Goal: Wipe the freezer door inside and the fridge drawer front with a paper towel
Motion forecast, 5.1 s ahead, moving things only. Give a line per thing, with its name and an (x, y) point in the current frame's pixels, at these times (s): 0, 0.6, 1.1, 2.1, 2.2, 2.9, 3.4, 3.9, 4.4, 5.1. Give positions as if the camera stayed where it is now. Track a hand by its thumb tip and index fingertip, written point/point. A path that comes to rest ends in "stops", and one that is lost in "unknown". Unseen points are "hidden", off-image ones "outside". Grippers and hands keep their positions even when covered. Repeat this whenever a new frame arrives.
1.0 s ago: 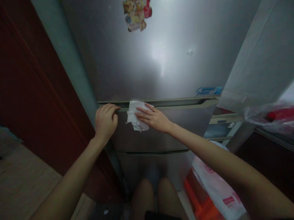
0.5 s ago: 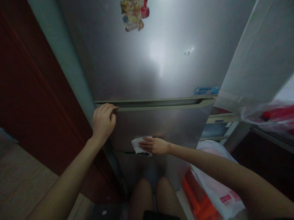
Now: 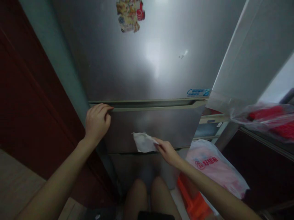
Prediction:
white paper towel: (145, 142) (205, 107) (186, 110) (199, 113) (198, 115) (139, 123) (200, 118) (204, 112) (186, 144) (195, 117)
left hand: (108, 113)/(113, 109) (110, 114)/(113, 109) (112, 116)/(114, 108) (118, 121)/(108, 107) (118, 121)/(107, 107) stops
right hand: (155, 145)/(148, 139) (202, 118)/(202, 109) (179, 119)/(183, 106) (194, 124)/(196, 111) (194, 127)/(198, 112) (140, 134)/(133, 126) (198, 129)/(200, 118) (196, 122)/(202, 112) (181, 148)/(187, 140) (187, 121)/(192, 111)

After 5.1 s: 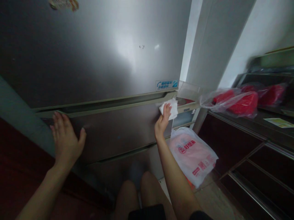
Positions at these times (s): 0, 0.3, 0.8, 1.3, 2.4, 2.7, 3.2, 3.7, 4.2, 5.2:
white paper towel: (169, 109) (169, 131) (170, 121) hidden (160, 139) (157, 105) (155, 143) (149, 105) (148, 143) (141, 149)
right hand: (163, 114)/(166, 103) (163, 136)/(168, 128) (164, 126)/(169, 118) unknown

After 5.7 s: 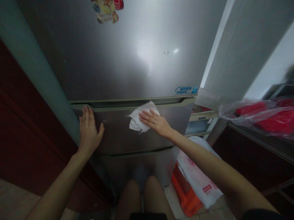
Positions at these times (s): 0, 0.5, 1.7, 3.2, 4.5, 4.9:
white paper towel: (143, 117) (144, 151) (128, 126) (181, 139) (182, 137) (189, 111)
right hand: (149, 124)/(140, 120) (146, 157)/(141, 154) (133, 133)/(125, 130) (185, 146)/(177, 145) (176, 140)/(180, 134) (181, 119)/(187, 108)

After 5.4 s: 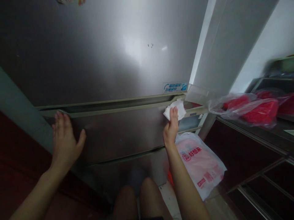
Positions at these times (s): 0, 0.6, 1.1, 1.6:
white paper towel: (175, 111) (170, 139) (168, 110) (167, 143)
right hand: (171, 123)/(171, 108) (162, 147)/(168, 138) (164, 123)/(164, 109) (163, 152)/(166, 142)

